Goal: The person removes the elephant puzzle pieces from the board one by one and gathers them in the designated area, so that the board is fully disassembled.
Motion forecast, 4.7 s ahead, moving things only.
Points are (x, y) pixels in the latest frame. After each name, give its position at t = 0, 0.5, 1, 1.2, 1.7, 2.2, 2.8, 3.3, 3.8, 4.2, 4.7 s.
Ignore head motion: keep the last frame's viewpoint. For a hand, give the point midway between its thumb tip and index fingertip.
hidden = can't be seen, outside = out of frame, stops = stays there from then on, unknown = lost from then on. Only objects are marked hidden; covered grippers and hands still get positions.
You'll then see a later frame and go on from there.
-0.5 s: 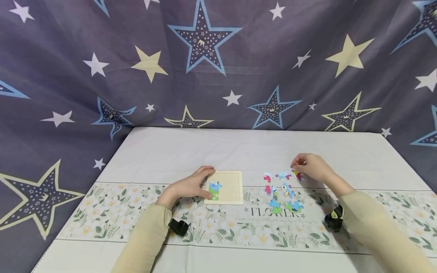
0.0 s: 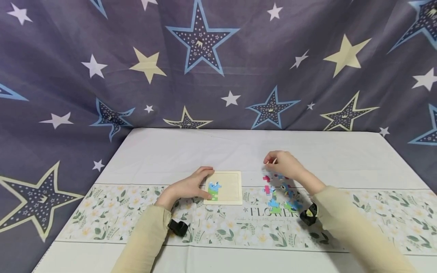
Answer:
blue puzzle piece: (214, 187) (214, 187) (214, 187) (214, 187) (213, 186) (213, 187) (214, 186) (213, 186) (214, 186) (219, 185) (228, 185)
right hand: (261, 164) (235, 171) (218, 180) (215, 183) (212, 186) (212, 186) (212, 186) (212, 186) (213, 182) (218, 181) (228, 180)

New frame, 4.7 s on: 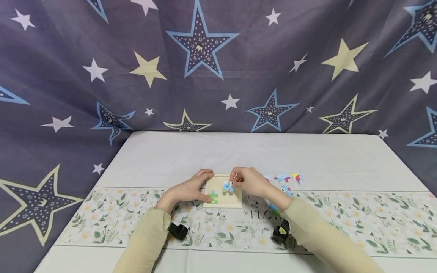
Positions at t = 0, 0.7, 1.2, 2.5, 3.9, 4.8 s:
blue puzzle piece: (228, 187) (246, 186) (261, 184) (300, 190) (303, 193) (303, 193)
right hand: (227, 183) (244, 182) (260, 180) (296, 183) (299, 187) (260, 181)

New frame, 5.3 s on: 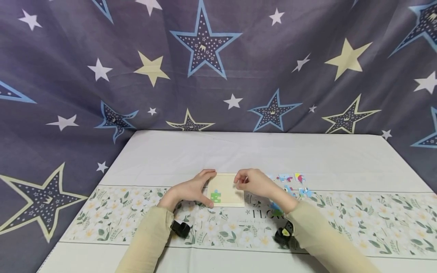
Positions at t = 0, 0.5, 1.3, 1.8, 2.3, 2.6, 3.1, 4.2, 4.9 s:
green puzzle piece: (216, 196) (216, 196) (215, 197) (215, 197) (215, 196) (216, 196) (219, 195) (250, 191) (271, 191)
right hand: (231, 185) (216, 191) (212, 195) (212, 195) (212, 192) (211, 191) (215, 189) (246, 185) (266, 184)

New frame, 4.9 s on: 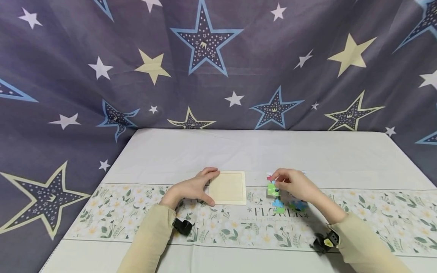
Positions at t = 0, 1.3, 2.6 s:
green puzzle piece: (273, 190) (312, 202) (313, 207)
right hand: (268, 182) (304, 194) (305, 198)

